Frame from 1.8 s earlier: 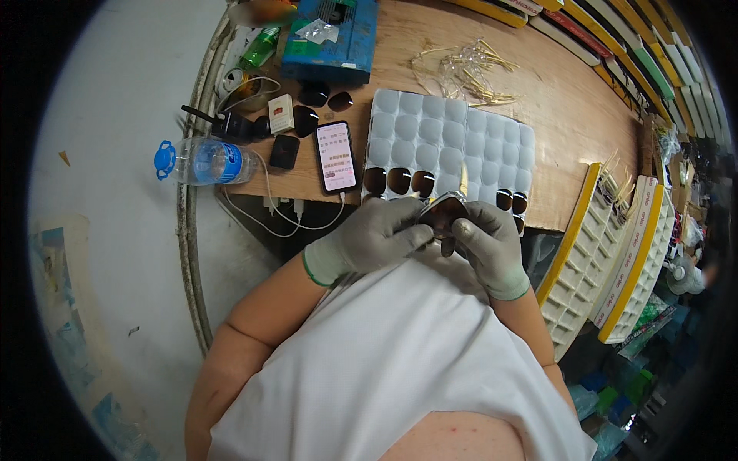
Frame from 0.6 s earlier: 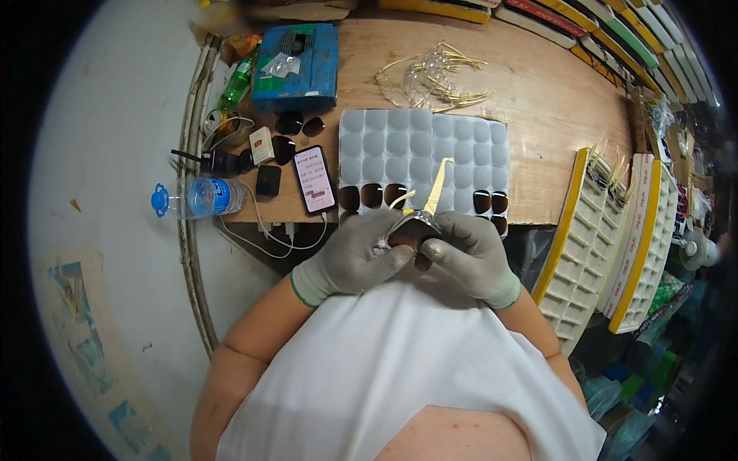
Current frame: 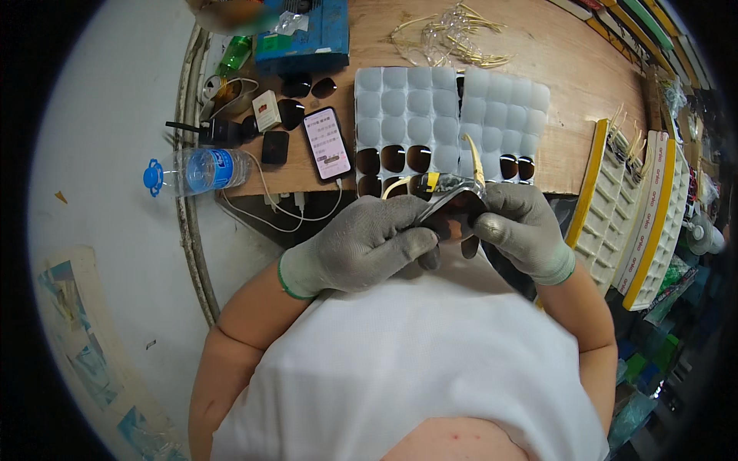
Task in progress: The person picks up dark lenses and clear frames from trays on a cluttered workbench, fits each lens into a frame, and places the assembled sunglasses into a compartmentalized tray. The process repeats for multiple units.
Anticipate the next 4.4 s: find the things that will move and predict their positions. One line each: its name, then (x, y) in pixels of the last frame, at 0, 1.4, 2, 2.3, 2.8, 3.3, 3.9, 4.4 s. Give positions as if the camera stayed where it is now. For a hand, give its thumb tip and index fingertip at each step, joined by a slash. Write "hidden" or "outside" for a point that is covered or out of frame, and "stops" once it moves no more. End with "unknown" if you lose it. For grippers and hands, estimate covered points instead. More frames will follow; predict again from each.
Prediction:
clear sunglasses frame with gold arms: (450, 204) (400, 233) (462, 197) (466, 190) (501, 175) (452, 190) (477, 204) (500, 198)
dark lens: (454, 214) (395, 247) (499, 202) (504, 198) (504, 194) hidden hidden hidden
dark lens: (419, 158) (419, 158) (419, 158) (419, 158) (432, 157) (447, 199) (472, 216) (508, 201)
left hand: (432, 235)/(433, 239) (340, 187)/(335, 169) (342, 163)/(310, 155) (418, 160)/(397, 145) (427, 157)/(418, 150) (432, 193)/(445, 184) (450, 234)/(460, 222) (487, 219)/(496, 196)
right hand: (480, 219)/(463, 224) (406, 259)/(420, 240) (504, 214)/(503, 196) (525, 203)/(515, 197) (504, 202)/(513, 150) (463, 211)/(438, 202) (466, 235)/(450, 217) (502, 221)/(494, 213)

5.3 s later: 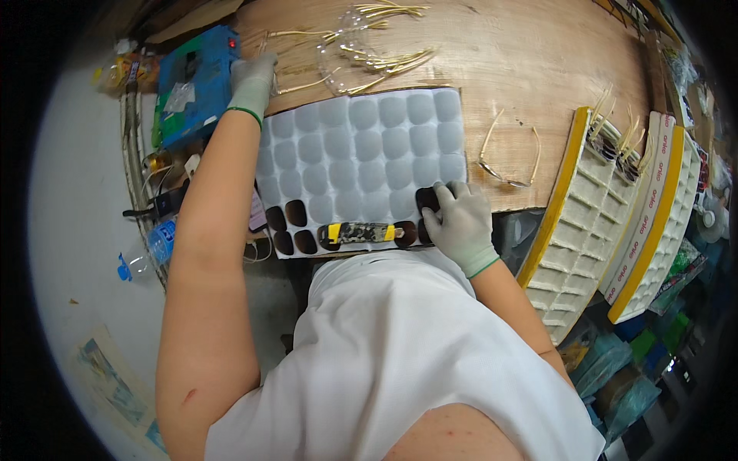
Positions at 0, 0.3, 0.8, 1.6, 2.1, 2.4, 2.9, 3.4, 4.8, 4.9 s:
clear sunglasses frame with gold arms: (272, 60) (240, 139) (291, 266) (306, 265) (305, 271) (303, 286) (293, 296) (282, 301) (345, 257) (353, 249)
dark lens: (428, 199) (430, 198) (291, 281) (307, 274) (307, 281) (300, 300) (289, 309) (275, 314) (349, 279) (355, 275)
left hand: (274, 59)/(272, 67) (253, 165)/(252, 142) (290, 290)/(300, 275) (274, 206)/(245, 202) (278, 254)/(277, 229) (288, 315)/(308, 292) (277, 319)/(290, 317) (271, 323)/(279, 307) (311, 211)/(289, 198) (309, 211)/(288, 200)
right hand: (433, 208)/(442, 193) (431, 205)/(446, 192) (305, 281)/(304, 257) (324, 277)/(323, 267) (323, 283)/(320, 270) (324, 296)/(317, 280) (310, 307)/(319, 308) (291, 325)/(296, 308) (367, 294)/(358, 259) (366, 285)/(365, 236)

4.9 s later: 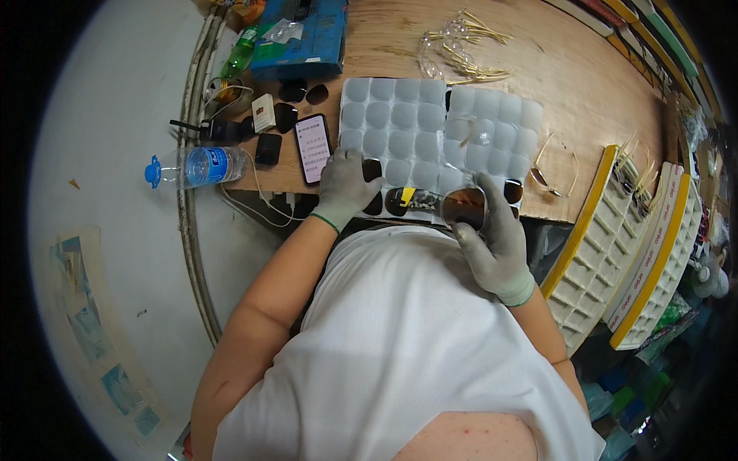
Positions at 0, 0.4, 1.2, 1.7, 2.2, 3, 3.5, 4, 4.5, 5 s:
clear sunglasses frame with gold arms: (460, 188) (434, 206) (418, 203) (358, 221) (369, 229) (366, 252) (568, 194) (550, 181) stops
clear sunglasses frame with gold arms: hidden hidden hidden hidden hidden hidden hidden (410, 65) (400, 151) (399, 200)
dark lens: (371, 169) (407, 212) (394, 209) (335, 239) (352, 243) (360, 267) hidden hidden hidden hidden
dark lens: (513, 191) (513, 191) (513, 191) (513, 191) (513, 191) (513, 191) (513, 191) (513, 191) (514, 192) (419, 206)
left hand: (377, 176)/(357, 161) (405, 208)/(402, 195) (328, 173)/(306, 166) (330, 232)/(354, 222) (349, 244)/(358, 245) (355, 275)/(354, 248) (432, 142)/(433, 115) (413, 49)/(409, 53) (388, 190)/(389, 174) (387, 228)/(401, 220)
right hand: (463, 224)/(474, 178) (426, 230)/(429, 201) (409, 228)/(415, 214) (365, 260)/(356, 249) (386, 257)/(372, 252) (367, 281)/(388, 279) (573, 213)/(577, 191) (542, 185)/(547, 177) (513, 195)/(520, 199) (433, 223)/(442, 183)

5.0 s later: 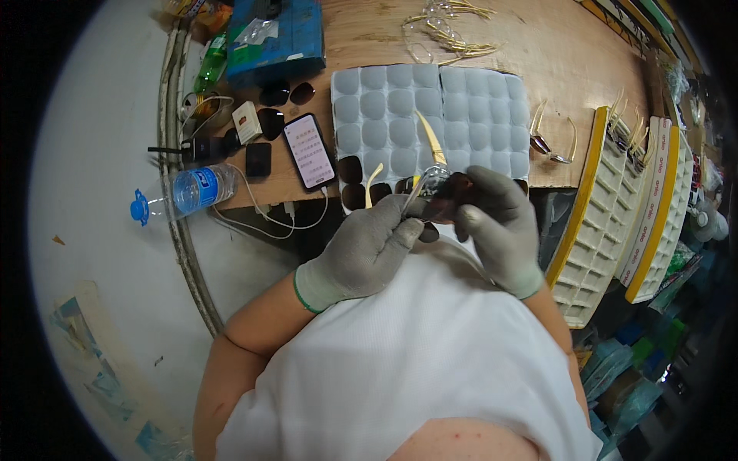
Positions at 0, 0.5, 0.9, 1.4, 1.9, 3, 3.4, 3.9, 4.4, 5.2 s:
clear sunglasses frame with gold arms: (424, 192) (430, 215) (466, 225) (537, 206) (474, 205) (435, 218) (504, 173) (472, 196) (422, 227) (466, 255)
dark lens: (449, 196) (429, 228) (472, 239) (546, 215) (480, 216) (461, 235) (516, 189) hidden hidden hidden
dark lens: (351, 169) (351, 169) (351, 169) (351, 169) (351, 169) (351, 169) (394, 181) (469, 205) (426, 235) (468, 263)
left hand: (418, 224)/(429, 213) (410, 248)/(426, 247) (449, 259)/(453, 253) (528, 237)/(532, 224) (466, 228)/(469, 225) (348, 148)/(322, 144) (332, 164)/(318, 168) (449, 208)/(449, 199) (406, 248)/(419, 244) (440, 284)/(445, 254)
right hand: (465, 212)/(464, 168) (455, 232)/(434, 223) (490, 248)/(468, 242) (562, 224)/(540, 218) (495, 219)/(474, 220) (466, 254)/(490, 247) (515, 211)/(508, 177) (479, 242)/(464, 223) (451, 259)/(425, 252) (449, 286)/(459, 275)

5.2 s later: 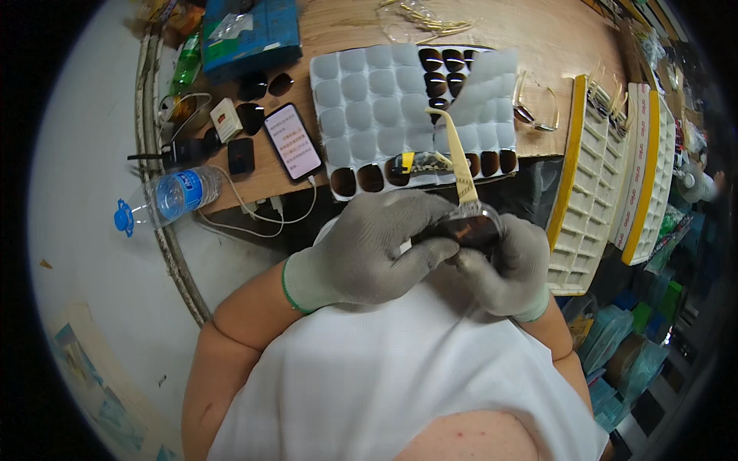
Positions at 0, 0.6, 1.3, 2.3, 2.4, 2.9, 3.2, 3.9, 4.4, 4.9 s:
clear sunglasses frame with gold arms: (534, 121) (534, 121) (587, 134) (591, 110) (592, 111) hidden hidden hidden hidden hidden
clear sunglasses frame with gold arms: (534, 118) (534, 118) (587, 131) (592, 107) (593, 108) hidden hidden hidden hidden hidden
clear sunglasses frame with gold arms: (469, 220) (535, 183) (584, 135) (589, 113) (591, 114) hidden hidden hidden hidden hidden
clear sunglasses frame with gold arms: hidden hidden hidden hidden hidden hidden hidden hidden (398, 23) (344, 12)
yellow and black utility knife: (427, 163) (427, 163) (427, 163) (427, 163) (427, 163) (427, 163) (425, 160) (421, 137) (426, 139) (426, 139)
left hand: (448, 252)/(448, 221) (527, 191)/(549, 165) (492, 182)/(483, 162) (505, 184)/(492, 168) (502, 186)/(490, 169) (412, 190)/(408, 167) (281, 217)/(283, 199) (272, 208)/(271, 194) (384, 37)/(360, 22) outside/(336, 2)
right hand: (456, 255)/(464, 242) (530, 179)/(528, 152) (580, 134)/(582, 128) (576, 115)/(605, 119) (577, 116)/(605, 120) (478, 152)/(479, 131) (441, 170)/(437, 159) (441, 147)/(442, 132) (504, 165)/(505, 154) (498, 168)/(498, 159)

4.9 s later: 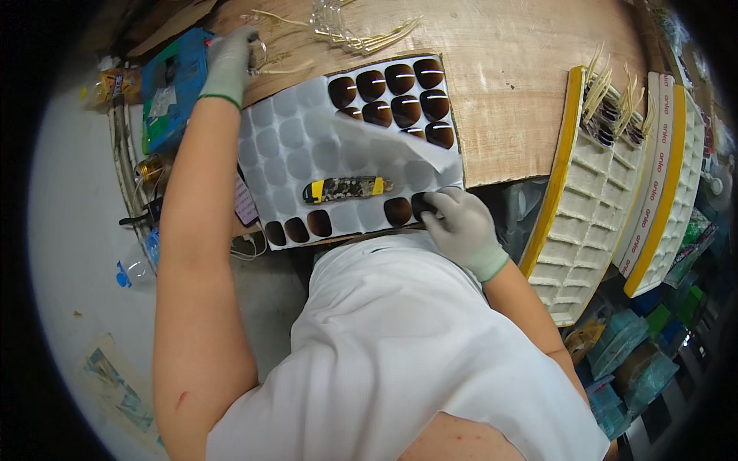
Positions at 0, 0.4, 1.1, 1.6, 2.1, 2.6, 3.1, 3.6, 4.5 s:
clear sunglasses frame with gold arms: (261, 48) (190, 229) (269, 280) (327, 288) (362, 267) (327, 270) (297, 278) (295, 290) (390, 241)
dark lens: (398, 211) (402, 208) (293, 303) (319, 312) (362, 288) (326, 283) (286, 299) (285, 306) (377, 274)
left hand: (253, 33)/(253, 39) (207, 251)/(203, 231) (257, 309)/(270, 294) (304, 333)/(323, 321) (340, 315)/(348, 302) (311, 311)/(319, 303) (280, 312)/(288, 296) (277, 313)/(280, 294) (322, 226)/(308, 217)
right hand: (430, 215)/(432, 203) (404, 220)/(417, 203) (306, 315)/(310, 272) (348, 306)/(334, 285) (381, 289)/(362, 276) (342, 277)/(335, 274) (298, 311)/(302, 294) (290, 315)/(291, 283) (385, 280)/(374, 218)

